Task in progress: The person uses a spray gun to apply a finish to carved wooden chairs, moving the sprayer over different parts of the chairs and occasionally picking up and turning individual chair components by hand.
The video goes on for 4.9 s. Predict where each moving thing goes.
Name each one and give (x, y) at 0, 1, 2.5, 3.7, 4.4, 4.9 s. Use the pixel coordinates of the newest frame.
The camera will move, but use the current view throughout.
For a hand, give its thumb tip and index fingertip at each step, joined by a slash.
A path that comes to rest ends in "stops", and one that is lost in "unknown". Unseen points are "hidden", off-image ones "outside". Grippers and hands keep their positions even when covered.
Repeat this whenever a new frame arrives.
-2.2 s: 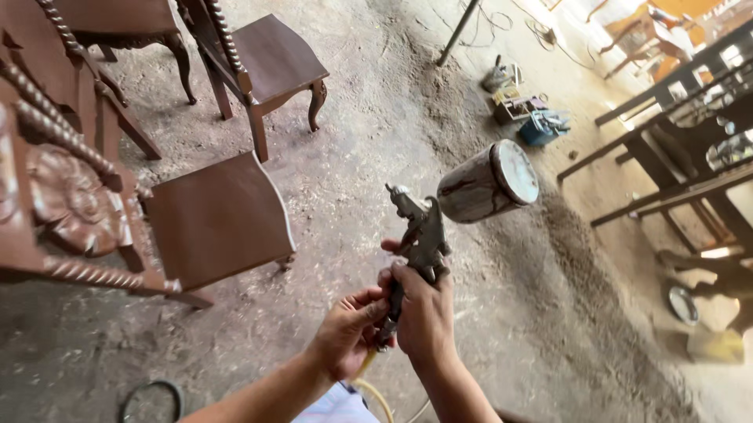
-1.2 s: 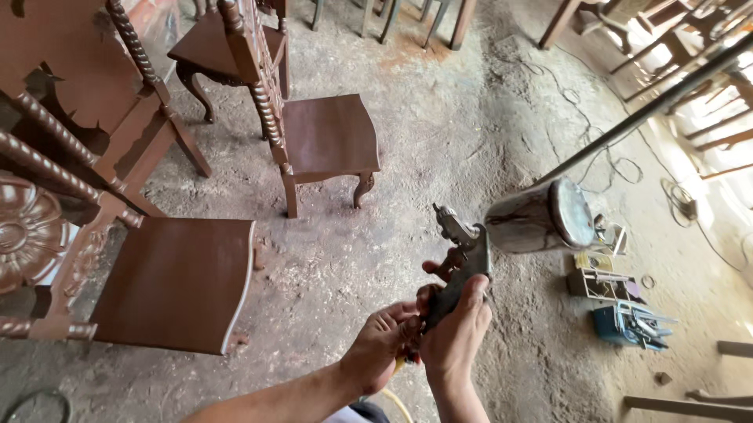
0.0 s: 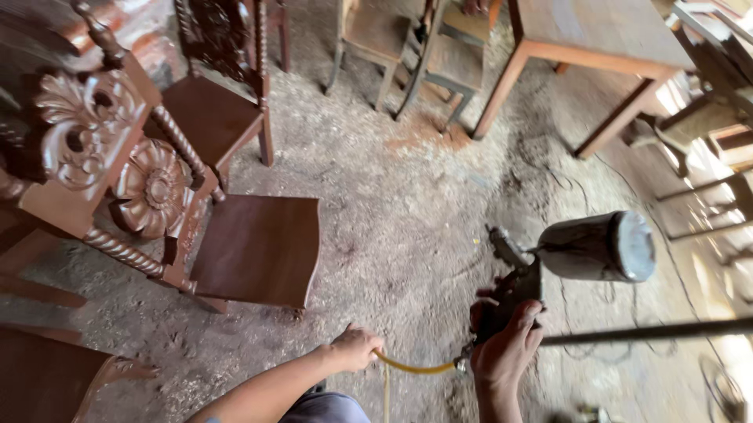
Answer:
metal spray gun with paint cup: (529, 268) (464, 126) (403, 76) (315, 66) (278, 69) (275, 73)
yellow and black air hose: (400, 365) (397, 293) (438, 159) (310, 173) (301, 173) (301, 177)
left hand: (378, 355)/(375, 356) (355, 315)/(351, 292) (408, 104)/(398, 86) (304, 183)/(301, 188) (304, 183)/(295, 188) (303, 186)/(295, 190)
right hand: (542, 304)/(505, 278) (455, 155)/(446, 155) (416, 103)/(406, 108) (324, 70)/(322, 87) (280, 76)/(286, 91) (278, 78)/(286, 96)

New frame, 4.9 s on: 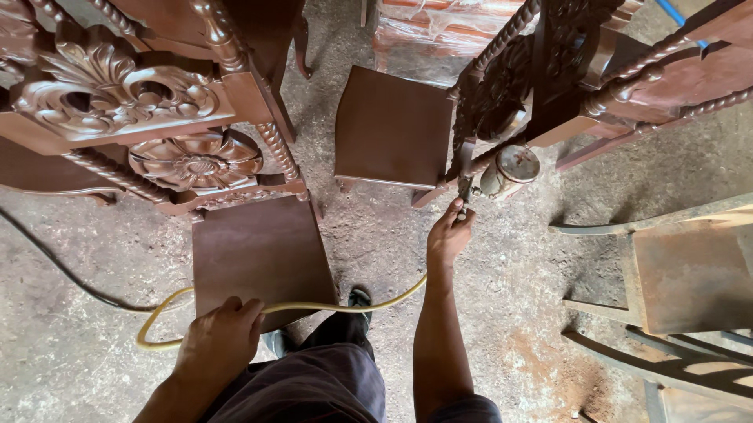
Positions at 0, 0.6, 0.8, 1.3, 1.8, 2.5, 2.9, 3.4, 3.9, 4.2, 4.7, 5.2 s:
metal spray gun with paint cup: (473, 188) (471, 185) (468, 182) (434, 242) (304, 252) (231, 278) outside outside outside outside outside (260, 289)
yellow and black air hose: (282, 305) (276, 314) (274, 317) (202, 354) outside outside outside outside outside outside outside (61, 419)
left hand: (260, 318)/(258, 307) (259, 325)/(256, 314) (258, 328)/(256, 315) (179, 365)/(176, 361) outside outside outside/(12, 393) outside outside outside outside outside
right hand: (458, 200)/(458, 210) (458, 196)/(458, 208) (454, 191)/(456, 205) (419, 265)/(414, 258) (286, 268)/(304, 268) (220, 302)/(227, 304) (19, 399)/(12, 395) outside outside outside outside (247, 318)/(255, 311)

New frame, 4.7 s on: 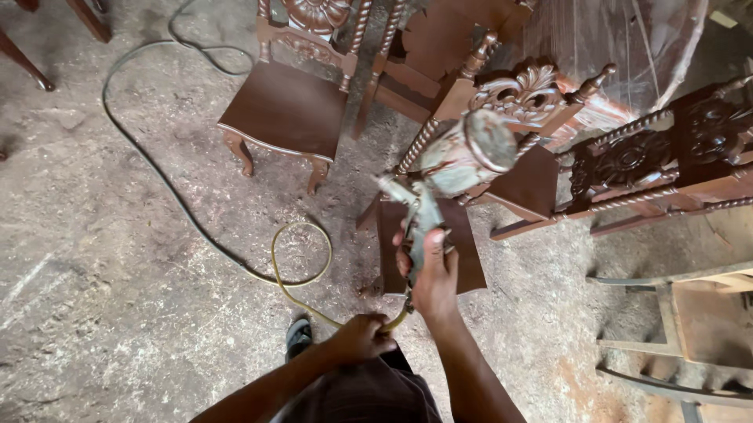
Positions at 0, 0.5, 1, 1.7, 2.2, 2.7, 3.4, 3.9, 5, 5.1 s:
metal spray gun with paint cup: (426, 200) (530, 237) (479, 252) (402, 230) (456, 233) (472, 230) (416, 216) (467, 222) (443, 226) (461, 232)
yellow and black air hose: (312, 309) (296, 327) (358, 290) (333, 283) (378, 288) (379, 279) (368, 276) (386, 273) (379, 280) (380, 281)
left hand: (396, 342)/(389, 334) (285, 333)/(280, 336) (354, 294)/(347, 291) (329, 282)/(318, 284) (375, 288)/(365, 289) (377, 283)/(367, 282) (366, 276)/(358, 273) (385, 275)/(375, 272) (378, 282)/(369, 281) (380, 283)/(370, 282)
right hand: (441, 233)/(405, 224) (532, 251)/(503, 257) (475, 254)/(466, 269) (402, 240)/(396, 253) (451, 240)/(449, 252) (465, 231)/(465, 244) (414, 224)/(414, 232) (462, 225)/(460, 238) (440, 233)/(439, 242) (454, 236)/(453, 248)

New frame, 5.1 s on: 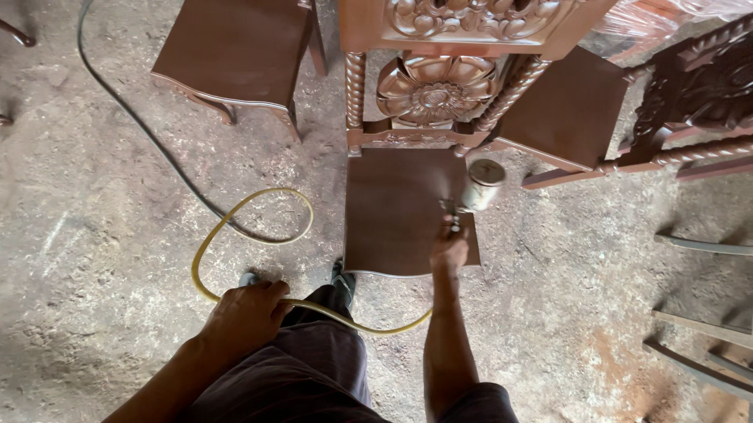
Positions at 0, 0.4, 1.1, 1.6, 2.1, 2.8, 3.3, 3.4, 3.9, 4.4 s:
metal spray gun with paint cup: (461, 207) (478, 226) (388, 231) (482, 244) (429, 251) (478, 265) (438, 279) (415, 283) (424, 336) outside
yellow and black air hose: (294, 301) (294, 305) (300, 312) (311, 314) (308, 312) (313, 318) (277, 328) (267, 336) (198, 376) (202, 354)
left hand: (291, 305)/(281, 301) (289, 309)/(281, 305) (294, 313)/(287, 308) (307, 319)/(303, 304) (302, 315)/(300, 298) (305, 323)/(295, 315) (271, 332)/(271, 315) (258, 342)/(257, 324) (187, 379)/(190, 360) (184, 339)/(189, 335)
right hand: (448, 214)/(453, 225) (471, 229)/(464, 242) (386, 245)/(390, 249) (470, 254)/(474, 260) (440, 268)/(426, 261) (471, 276)/(466, 285) (428, 291)/(425, 300) (407, 296)/(404, 300) (408, 348)/(412, 351) outside

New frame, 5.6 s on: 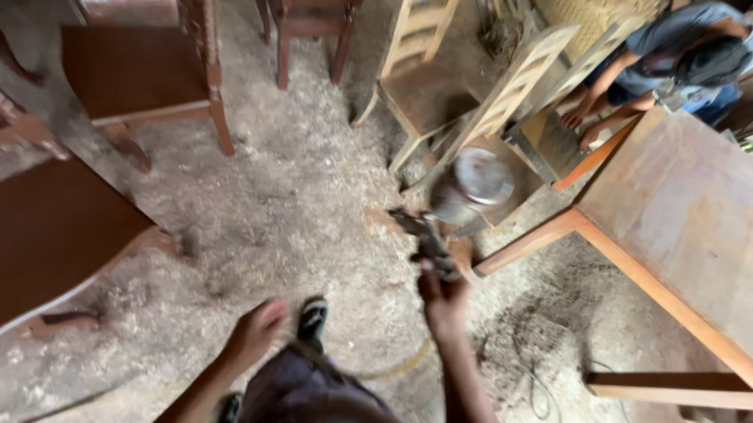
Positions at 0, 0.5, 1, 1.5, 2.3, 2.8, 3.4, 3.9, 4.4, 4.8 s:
metal spray gun with paint cup: (435, 229) (367, 198) (361, 197) (373, 184) (372, 146) (451, 40) (438, 152) (510, 125) (421, 80) (377, 39)
yellow and black air hose: (341, 374) (275, 287) (310, 282) (316, 303) (300, 281) (298, 346) (424, 354) (468, 393) (395, 304) (318, 318)
left hand: (282, 317)/(282, 305) (375, 281)/(382, 279) (400, 255)/(398, 245) (412, 248)/(413, 244) (392, 221)/(394, 218) (298, 355)/(295, 363) outside (379, 360)/(359, 366) (434, 175)/(431, 165) (396, 122)/(395, 120)
right hand: (422, 261)/(414, 261) (383, 224)/(371, 224) (408, 213)/(392, 218) (403, 202)/(386, 214) (383, 172)/(373, 188) (441, 77)/(435, 79) (449, 182)/(429, 177) (507, 162)/(495, 152) (434, 131)/(425, 122) (394, 67)/(379, 79)

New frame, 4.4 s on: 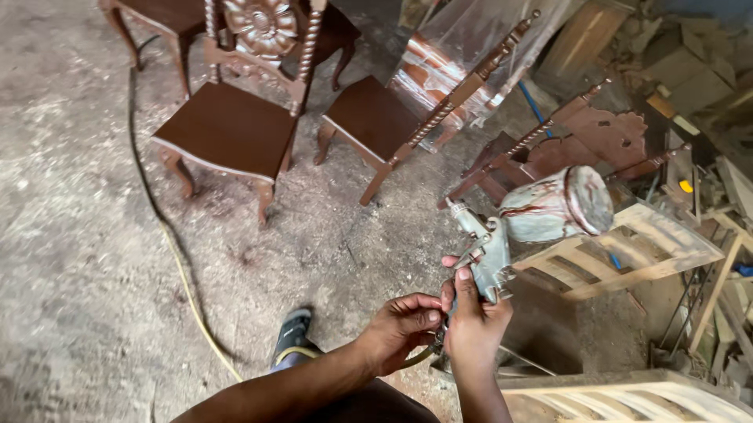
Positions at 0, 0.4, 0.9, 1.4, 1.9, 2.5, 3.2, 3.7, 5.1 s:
metal spray gun with paint cup: (497, 240) (505, 202) (603, 164) (489, 186) (448, 184) (428, 179) (467, 172) (486, 155) (473, 133)
yellow and black air hose: (294, 350) (251, 282) (356, 277) (395, 269) (389, 250) (385, 242) (325, 237) (340, 181) (489, 197)
left hand: (436, 315)/(442, 307) (460, 262)/(462, 260) (415, 281)/(410, 282) (385, 271)/(380, 273) (382, 247)/(376, 246) (380, 240)/(375, 236) (376, 250)/(376, 240) (472, 213)/(475, 213) (488, 175)/(482, 173)
right hand: (464, 273)/(465, 261) (493, 221)/(477, 219) (593, 187)/(575, 172) (492, 204)/(477, 206) (450, 198)/(442, 205) (427, 188)/(421, 197) (473, 188)/(460, 190) (515, 163)/(483, 166) (519, 148)/(517, 133)

